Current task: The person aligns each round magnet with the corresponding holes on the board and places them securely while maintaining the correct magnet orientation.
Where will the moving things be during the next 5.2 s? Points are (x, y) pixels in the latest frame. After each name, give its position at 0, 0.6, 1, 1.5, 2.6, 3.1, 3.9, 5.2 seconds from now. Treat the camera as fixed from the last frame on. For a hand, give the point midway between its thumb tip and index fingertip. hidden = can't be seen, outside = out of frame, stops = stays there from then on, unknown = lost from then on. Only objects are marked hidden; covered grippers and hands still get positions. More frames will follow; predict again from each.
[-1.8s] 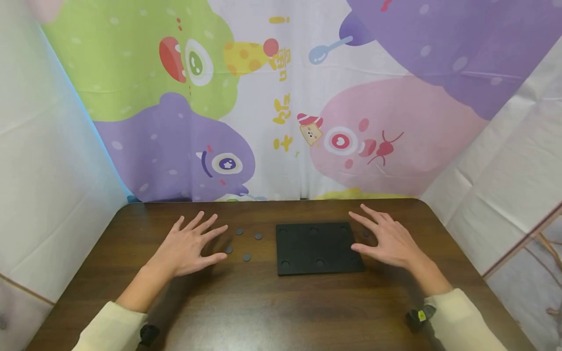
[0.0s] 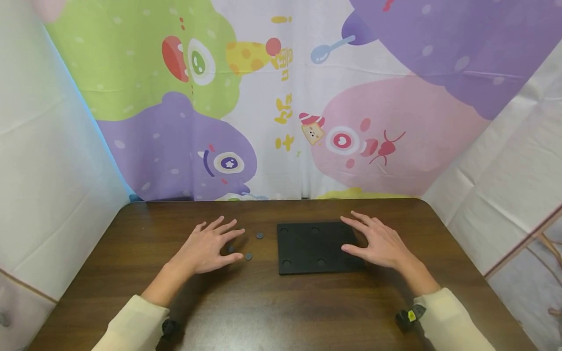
left hand: (243, 239) (245, 242) (247, 243) (250, 244) (250, 249) stops
right hand: (336, 230) (335, 233) (335, 234) (333, 238) (331, 243) stops

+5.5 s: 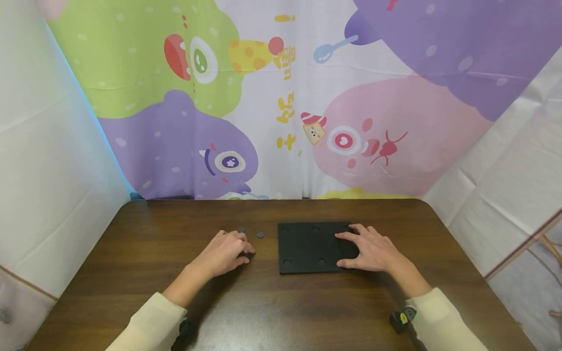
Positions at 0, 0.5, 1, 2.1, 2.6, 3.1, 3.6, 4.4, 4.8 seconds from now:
round gray magnet: (249, 255) (249, 256) (249, 255) (252, 254) (258, 253) (263, 253) (268, 253) (278, 255) (283, 256)
left hand: (250, 253) (249, 254) (250, 254) (254, 252) (258, 251) (263, 250) (268, 251) (276, 252) (281, 253)

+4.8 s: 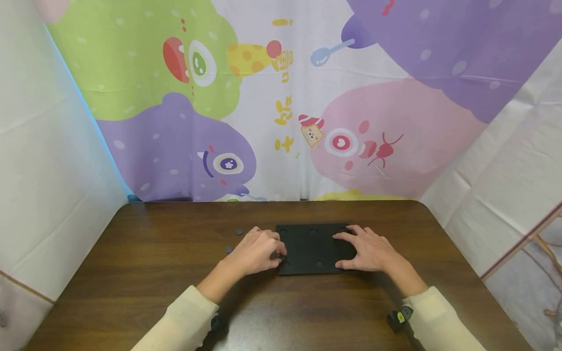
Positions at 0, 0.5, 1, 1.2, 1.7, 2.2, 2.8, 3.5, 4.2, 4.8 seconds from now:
left hand: (279, 255) (282, 257) (283, 260) (284, 261) (283, 261) (283, 262) (283, 262) (280, 257) (270, 253) (261, 251)

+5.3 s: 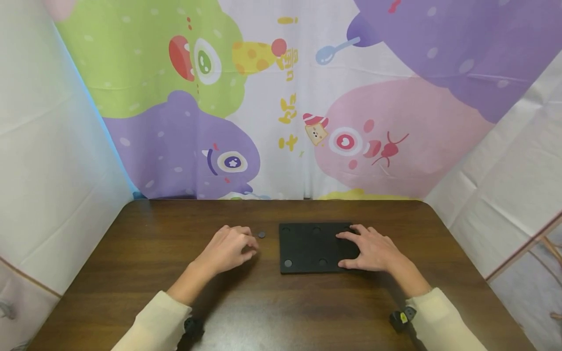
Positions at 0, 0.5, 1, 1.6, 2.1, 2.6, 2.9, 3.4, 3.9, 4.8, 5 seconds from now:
left hand: (255, 248) (246, 247) (239, 245) (234, 245) stops

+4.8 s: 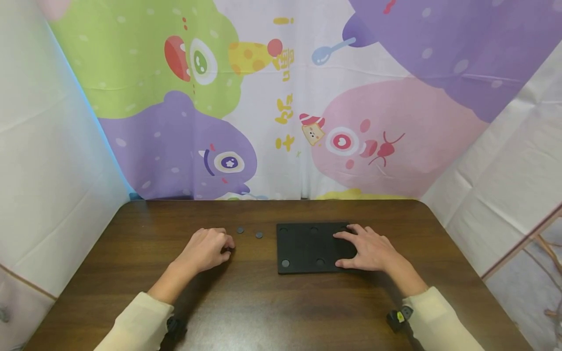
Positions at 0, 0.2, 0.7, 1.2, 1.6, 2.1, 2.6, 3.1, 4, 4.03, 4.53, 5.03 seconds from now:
round gray magnet: (229, 250) (229, 248) (234, 246) (239, 245) (244, 243) (251, 242) (258, 238) (264, 237) (272, 233) (272, 233) (275, 232) (278, 231)
left hand: (231, 247) (230, 245) (234, 244) (240, 242) (244, 240) (252, 239) (259, 236) (263, 234) (270, 232) (270, 231) (273, 231) (275, 229)

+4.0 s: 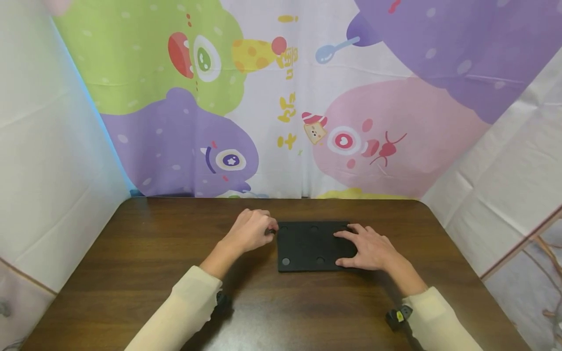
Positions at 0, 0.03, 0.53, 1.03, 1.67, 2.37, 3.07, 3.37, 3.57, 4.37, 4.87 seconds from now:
round gray magnet: (273, 231) (273, 231) (276, 231) (279, 229) (282, 228) (285, 228) (285, 229) (285, 229) (285, 229) hidden hidden
left hand: (271, 230) (271, 230) (274, 229) (276, 228) (279, 226) stops

